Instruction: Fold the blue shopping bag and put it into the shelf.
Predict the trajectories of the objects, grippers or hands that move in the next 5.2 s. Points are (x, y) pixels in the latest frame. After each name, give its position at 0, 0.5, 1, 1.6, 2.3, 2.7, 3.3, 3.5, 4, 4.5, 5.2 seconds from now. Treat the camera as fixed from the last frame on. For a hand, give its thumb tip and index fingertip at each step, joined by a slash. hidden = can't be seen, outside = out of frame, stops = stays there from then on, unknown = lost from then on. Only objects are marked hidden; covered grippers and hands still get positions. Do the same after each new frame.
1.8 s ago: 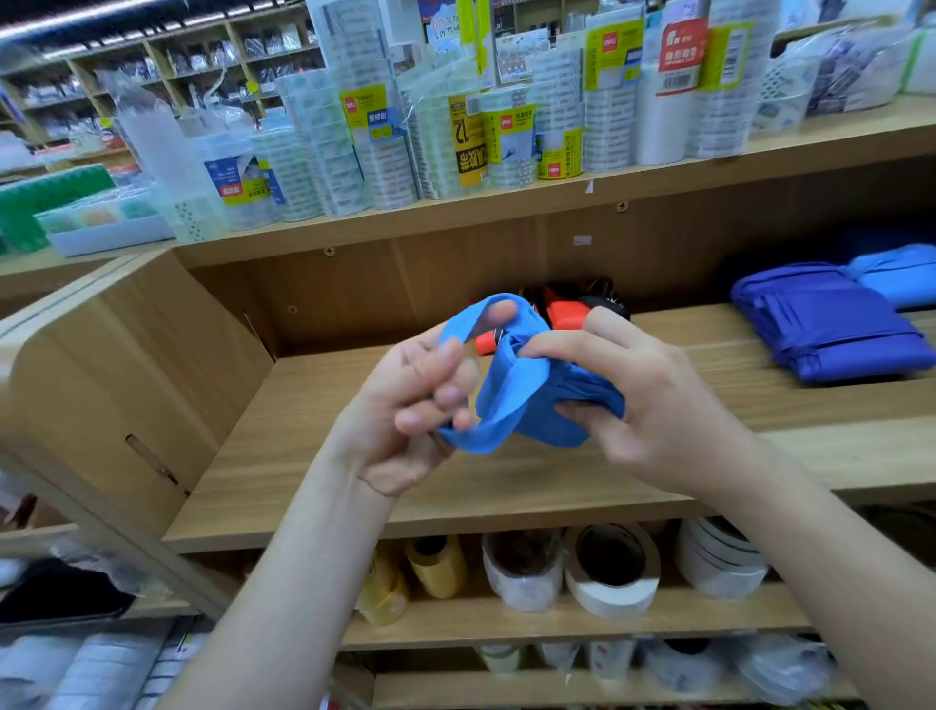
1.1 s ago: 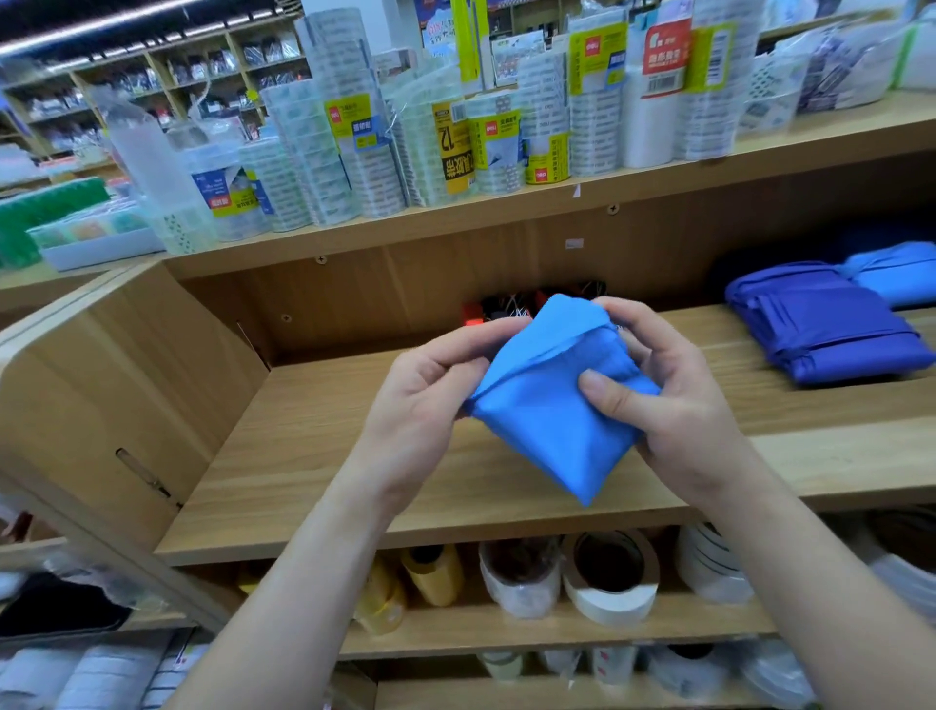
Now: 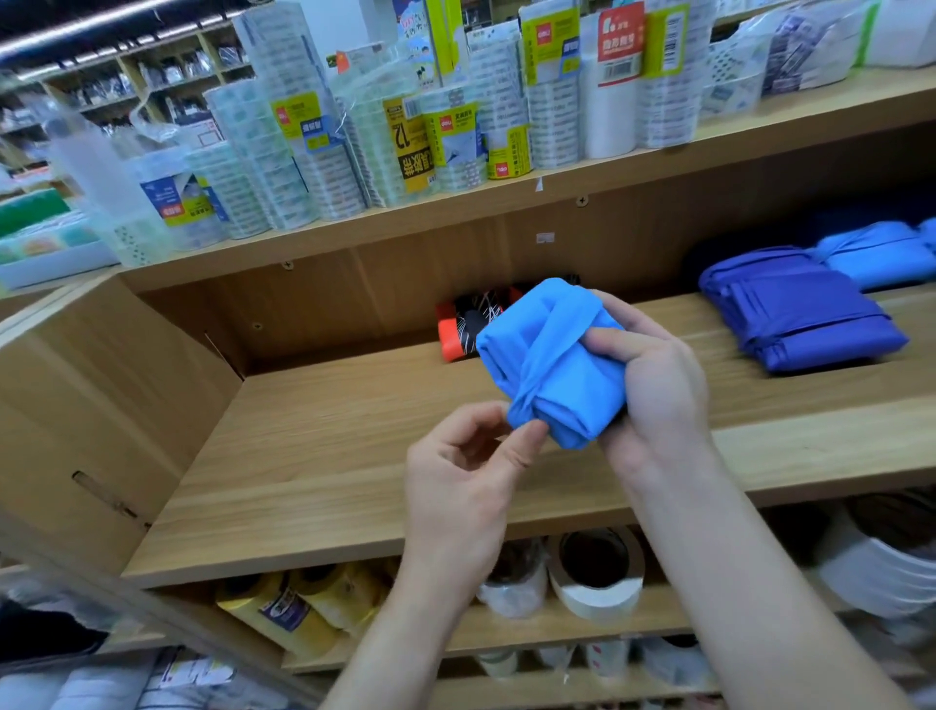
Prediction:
light blue shopping bag: (556, 362) (572, 371) (603, 390) (663, 493) outside outside (872, 290) (915, 286) outside (891, 278) (891, 278)
left hand: (548, 420)/(542, 403) (570, 397)/(542, 339) (653, 424)/(610, 373) (691, 471)/(692, 393) outside/(926, 470) outside (905, 238)/(869, 237) outside outside outside outside
right hand: (575, 336)/(572, 301) (624, 291)/(614, 323) (672, 290)/(662, 354) (684, 373)/(664, 431) outside outside outside outside outside outside outside

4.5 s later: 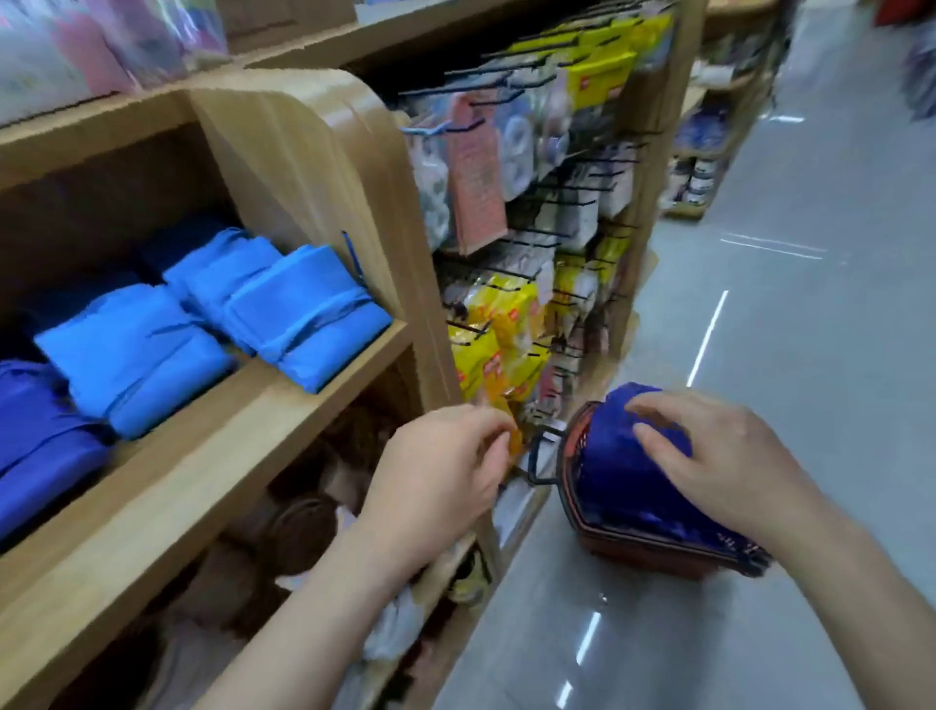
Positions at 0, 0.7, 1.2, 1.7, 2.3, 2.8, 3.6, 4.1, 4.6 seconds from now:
dark blue shopping bag: hidden (713, 473) (664, 511) (707, 452) (731, 366) (756, 313) (718, 596) outside hidden
left hand: (507, 435)/(514, 429) (680, 489)/(691, 490) (691, 545)/(680, 537) (699, 434)/(701, 435) (743, 397)/(730, 364) (708, 359)/(714, 352) (480, 650)/(488, 647) outside unknown
right hand: (638, 435)/(625, 415) (834, 521)/(820, 503) (730, 546)/(711, 519) (728, 488)/(729, 484) (760, 357)/(752, 355) (758, 362)/(752, 344) (699, 450)/(682, 443) outside unknown

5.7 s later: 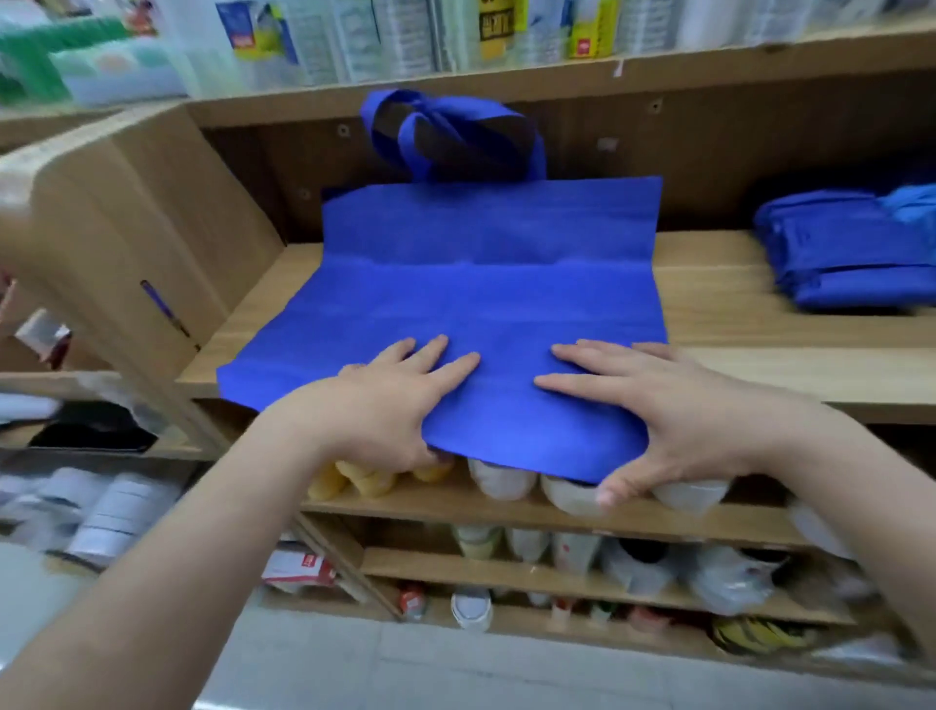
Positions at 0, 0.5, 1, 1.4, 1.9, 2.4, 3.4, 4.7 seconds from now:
dark blue shopping bag: (475, 322) (476, 290) (494, 276) (478, 283) (477, 295) (472, 294) (459, 325) (437, 336)
left hand: (453, 458)/(477, 348) (322, 345)/(305, 339) (357, 413)/(370, 333) (286, 369)/(298, 344) (308, 300)/(282, 284) (356, 336)/(362, 300) (256, 305)/(246, 364) (396, 343)/(404, 295)
right hand: (599, 519)/(534, 378) (615, 357)/(630, 373) (594, 410)/(584, 331) (656, 358)/(635, 337) (638, 281)/(663, 257) (564, 314)/(566, 288) (641, 305)/(638, 295) (442, 149)/(407, 67)

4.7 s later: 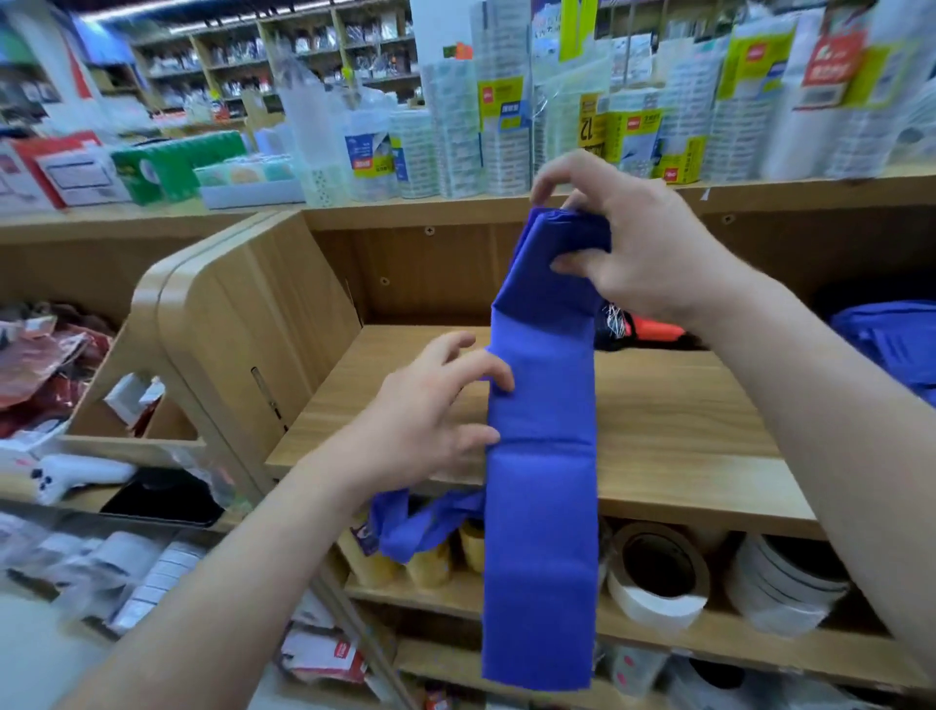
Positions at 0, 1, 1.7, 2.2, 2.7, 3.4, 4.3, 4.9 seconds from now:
dark blue shopping bag: (543, 439) (487, 406) (502, 398) (517, 428) (524, 410) (563, 424) (628, 413) (628, 392)
left hand: (493, 441)/(505, 395) (438, 453)/(441, 445) (546, 524)/(527, 423) (483, 494)/(513, 470) (520, 407)/(482, 364) (553, 434)/(537, 404) (552, 520)/(546, 425) (552, 422)/(565, 385)
right hand: (554, 267)/(536, 203) (549, 427)/(508, 421) (550, 411)/(541, 391) (500, 394)/(504, 359) (560, 320)/(533, 360) (537, 439)/(586, 398) (611, 415)/(632, 383) (642, 393)/(650, 372)

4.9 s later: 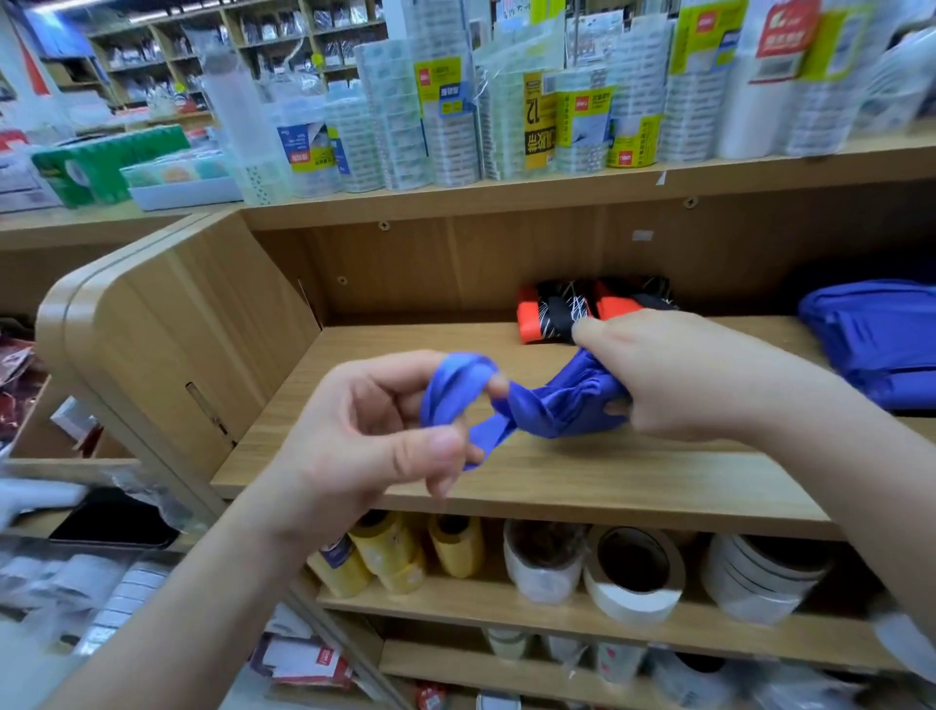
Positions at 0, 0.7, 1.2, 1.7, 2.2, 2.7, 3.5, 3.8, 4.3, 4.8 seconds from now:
dark blue shopping bag: (578, 398) (559, 410) (642, 452) (620, 447) (591, 401) (657, 430) (617, 392) (613, 388) (608, 353) (612, 330)
left hand: (476, 446)/(502, 398) (441, 376)/(467, 322) (485, 408)/(468, 415) (437, 288)/(507, 289) (465, 239)/(539, 261) (478, 387)/(459, 256) (636, 481)/(561, 414) (609, 449)/(567, 414) (573, 393)/(542, 383) (588, 400)/(585, 415)
right hand: (602, 394)/(605, 373) (512, 415)/(513, 404) (549, 438)/(549, 449) (551, 428)/(509, 382) (544, 407)/(507, 348) (585, 361)/(574, 373) (594, 320)/(597, 331) (606, 318)/(611, 325) (592, 337)/(631, 305) (616, 319)/(655, 292)

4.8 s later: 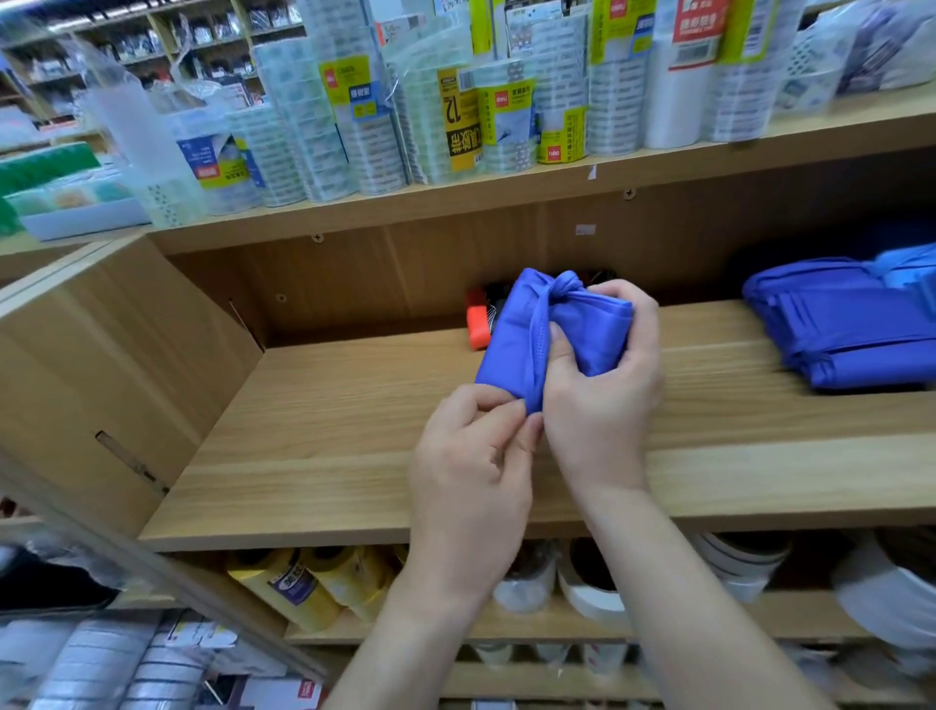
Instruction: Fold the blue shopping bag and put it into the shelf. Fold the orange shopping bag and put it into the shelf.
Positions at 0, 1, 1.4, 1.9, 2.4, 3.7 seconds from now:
dark blue shopping bag: (548, 340) (573, 374) (661, 394) (777, 402) outside outside
left hand: (532, 414)/(531, 429) (584, 376)/(563, 346) (659, 455)/(673, 383) (750, 366)/(702, 352) (893, 377)/(871, 374) (857, 391)/(888, 397)
right hand: (555, 326)/(588, 296) (621, 319)/(591, 323) (665, 351)/(655, 334) (789, 392)/(783, 318) outside outside

